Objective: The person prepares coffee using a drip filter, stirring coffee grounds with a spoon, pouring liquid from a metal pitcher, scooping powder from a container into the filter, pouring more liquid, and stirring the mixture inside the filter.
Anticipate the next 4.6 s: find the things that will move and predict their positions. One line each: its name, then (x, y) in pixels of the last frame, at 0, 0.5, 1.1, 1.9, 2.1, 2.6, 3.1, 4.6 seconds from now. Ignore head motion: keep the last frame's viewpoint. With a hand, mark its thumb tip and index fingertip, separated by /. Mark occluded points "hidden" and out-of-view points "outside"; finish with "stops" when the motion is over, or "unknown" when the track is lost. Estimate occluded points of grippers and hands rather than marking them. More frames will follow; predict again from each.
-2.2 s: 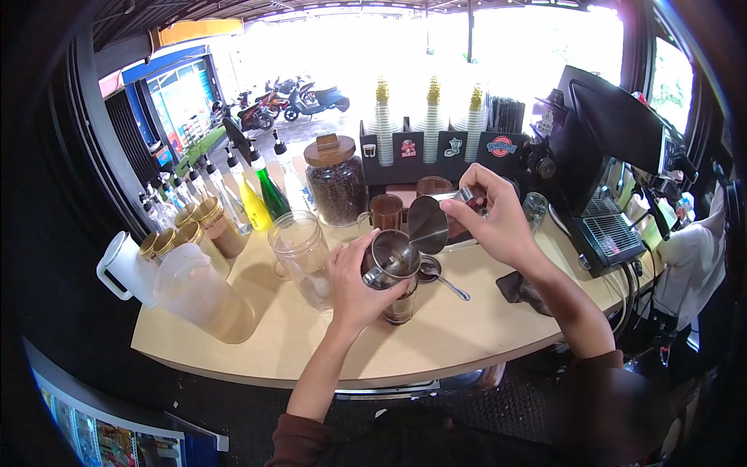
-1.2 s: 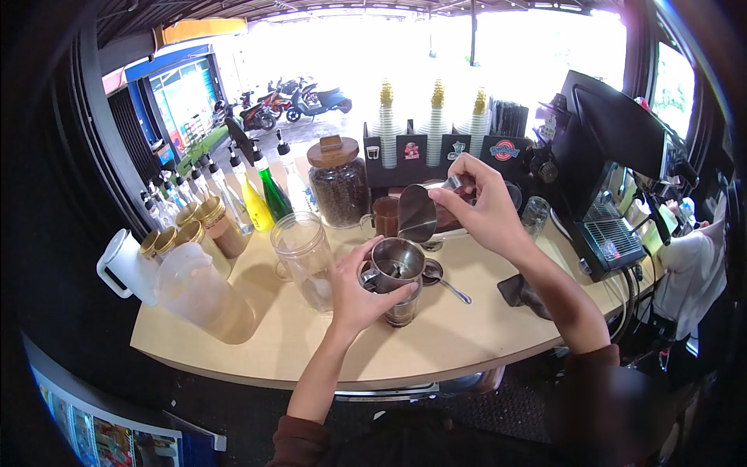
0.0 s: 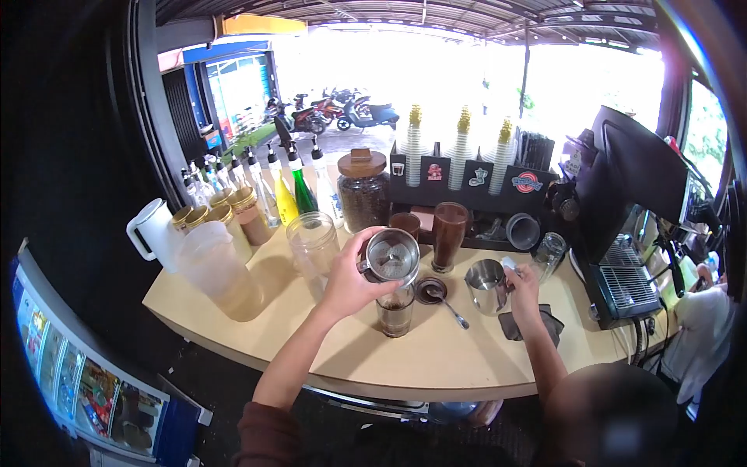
stainless steel pitcher: (488, 285) (486, 294) (483, 295) (486, 295) (487, 297) (488, 297) (491, 297) (462, 298)
metal drip coffee filter cup: (391, 257) (388, 258) (397, 268) (393, 278) (394, 285) (399, 279) (394, 282) (394, 282)
clear plastic powder jar: (316, 252) (316, 252) (316, 252) (316, 252) (316, 252) (316, 252) (316, 252) (337, 275)
left hand: (401, 281)/(381, 230) (402, 280)/(375, 236) (412, 288)/(383, 246) (405, 302)/(380, 260) (402, 308)/(377, 264) (403, 305)/(380, 259) (376, 302)/(347, 251) (318, 307)/(304, 264)
right hand: (505, 268)/(509, 275) (508, 284)/(510, 295) (508, 286)/(511, 297) (510, 285)/(508, 294) (510, 284)/(507, 299) (511, 284)/(506, 300) (512, 287)/(508, 295) (343, 290)/(346, 285)

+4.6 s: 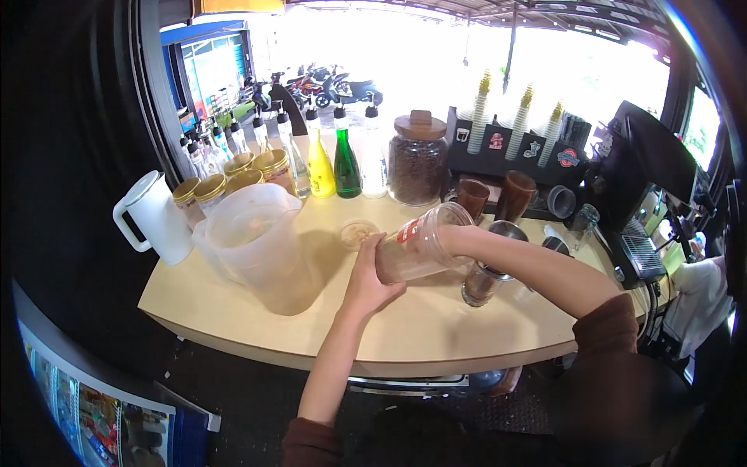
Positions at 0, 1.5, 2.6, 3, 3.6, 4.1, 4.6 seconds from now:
clear plastic powder jar: (420, 245) (409, 238) (386, 228) stops
white plastic spoon: hidden (436, 227) (543, 221) (539, 223) (530, 222) (537, 227) (532, 240)
left hand: (404, 283)/(384, 234) (404, 281)/(375, 232) (417, 274)/(389, 237) stops
right hand: (421, 262)/(421, 257) (432, 238)/(429, 231) (563, 229)/(557, 221) (556, 234)/(551, 223) (549, 231)/(543, 220) (557, 240)/(550, 226) (557, 251)/(549, 234)

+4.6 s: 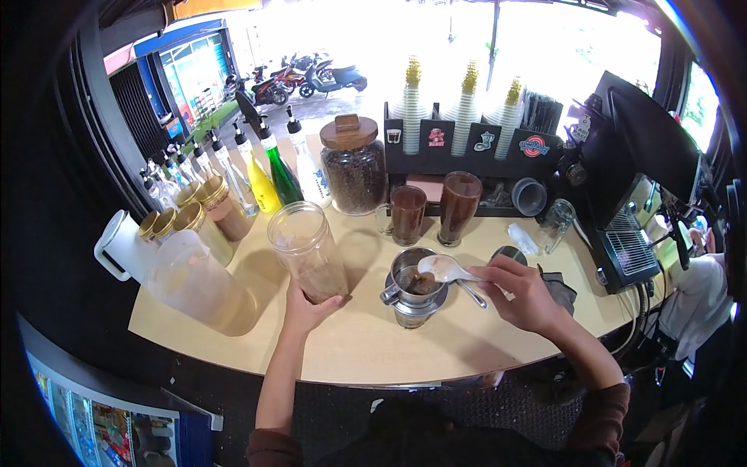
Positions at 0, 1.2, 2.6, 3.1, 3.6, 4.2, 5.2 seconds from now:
stainless steel pitcher: (508, 258) (508, 258) (507, 271) (484, 238) (464, 235) (455, 240) (454, 241)
white plastic spoon: (452, 271) (319, 217) hidden (300, 241) stops
left hand: (340, 298)/(315, 265) (338, 302)/(308, 260) (424, 305)/(395, 264) (426, 311)/(398, 263) unknown
right hand: (484, 285)/(471, 266) (366, 217)/(344, 204) (537, 257)/(535, 272) (504, 209)/(518, 217) (472, 205)/(494, 207) (460, 214)/(484, 214) (455, 219)/(479, 218)

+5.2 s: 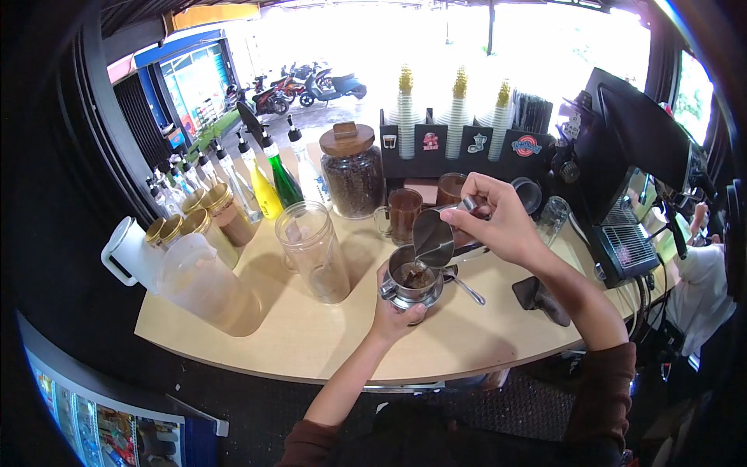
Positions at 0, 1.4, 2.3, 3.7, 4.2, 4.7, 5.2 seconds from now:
stainless steel pitcher: (445, 236) (445, 223) (460, 228) (488, 248) (493, 258) (493, 246) (493, 246)
left hand: (425, 306)/(398, 258) (426, 306)/(398, 259) (427, 306)/(399, 258) (426, 305)/(397, 258) (424, 305)/(397, 260) (424, 306)/(398, 261) (418, 310)/(376, 251)
right hand: (444, 214)/(467, 213) (445, 202)/(470, 199) (455, 206)/(480, 203) (505, 222)/(515, 230) (514, 244)/(520, 254) (500, 270)/(506, 266) (468, 291)/(469, 287)

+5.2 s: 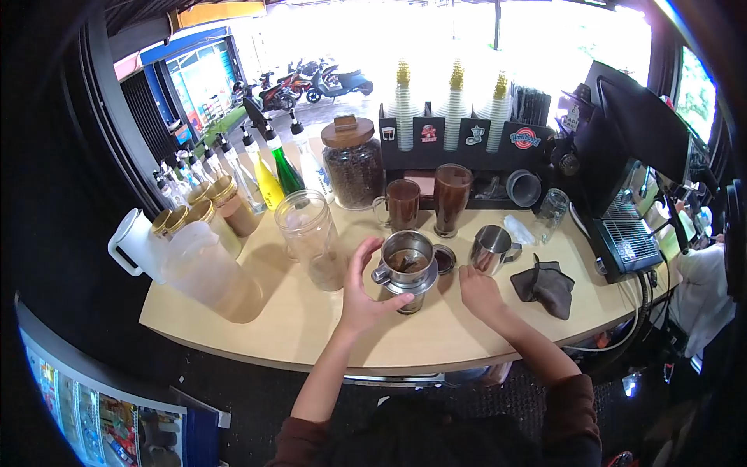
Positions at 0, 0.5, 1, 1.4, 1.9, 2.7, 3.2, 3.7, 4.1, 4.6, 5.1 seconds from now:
metal spoon: (459, 267) (452, 230) (411, 244) (406, 243) (397, 246) (394, 255) (406, 254) (406, 253) (408, 255) (413, 259) (418, 254)
left hand: (411, 294)/(371, 237) (416, 289)/(401, 247) (418, 289)/(403, 246) (416, 290)/(401, 245) (416, 291)/(401, 247) (417, 292)/(403, 247) (420, 293)/(404, 246) (420, 293)/(404, 249) (418, 292)/(398, 245) (426, 285)/(401, 240) (410, 286)/(402, 225)
right hand: (465, 281)/(466, 277) (483, 247)/(475, 240) (439, 248)/(430, 243) (430, 251)/(429, 245) (424, 258)/(420, 253) (427, 262)/(421, 255) (445, 260)/(435, 257) (429, 262)/(433, 261) (444, 265)/(440, 261) (436, 270)/(430, 262) (445, 268)/(429, 256)

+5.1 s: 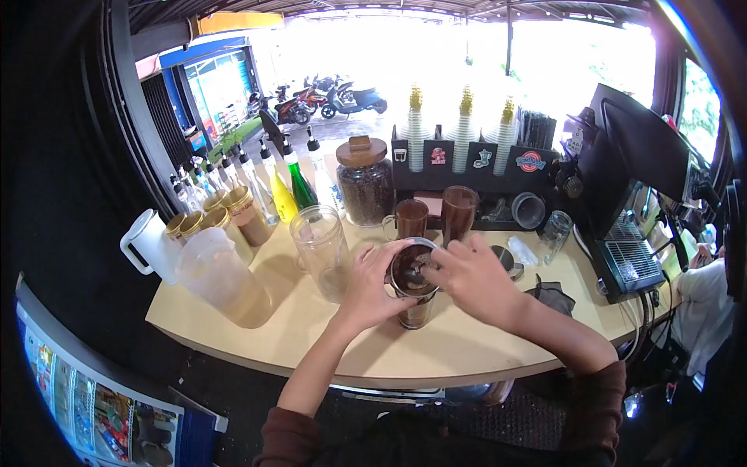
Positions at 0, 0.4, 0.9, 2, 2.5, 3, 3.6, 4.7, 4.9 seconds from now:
metal spoon: (423, 269) (422, 269) (421, 276) (431, 280) (426, 278) (424, 284) (429, 277) (424, 276) (421, 279)
right hand: (448, 283)/(433, 271) (449, 286)/(437, 270) (445, 296)/(433, 277) (450, 305)/(437, 283) (452, 296)/(440, 275) (450, 305)/(437, 283) (454, 302)/(440, 283) (445, 294)/(434, 280) (442, 301)/(429, 284)

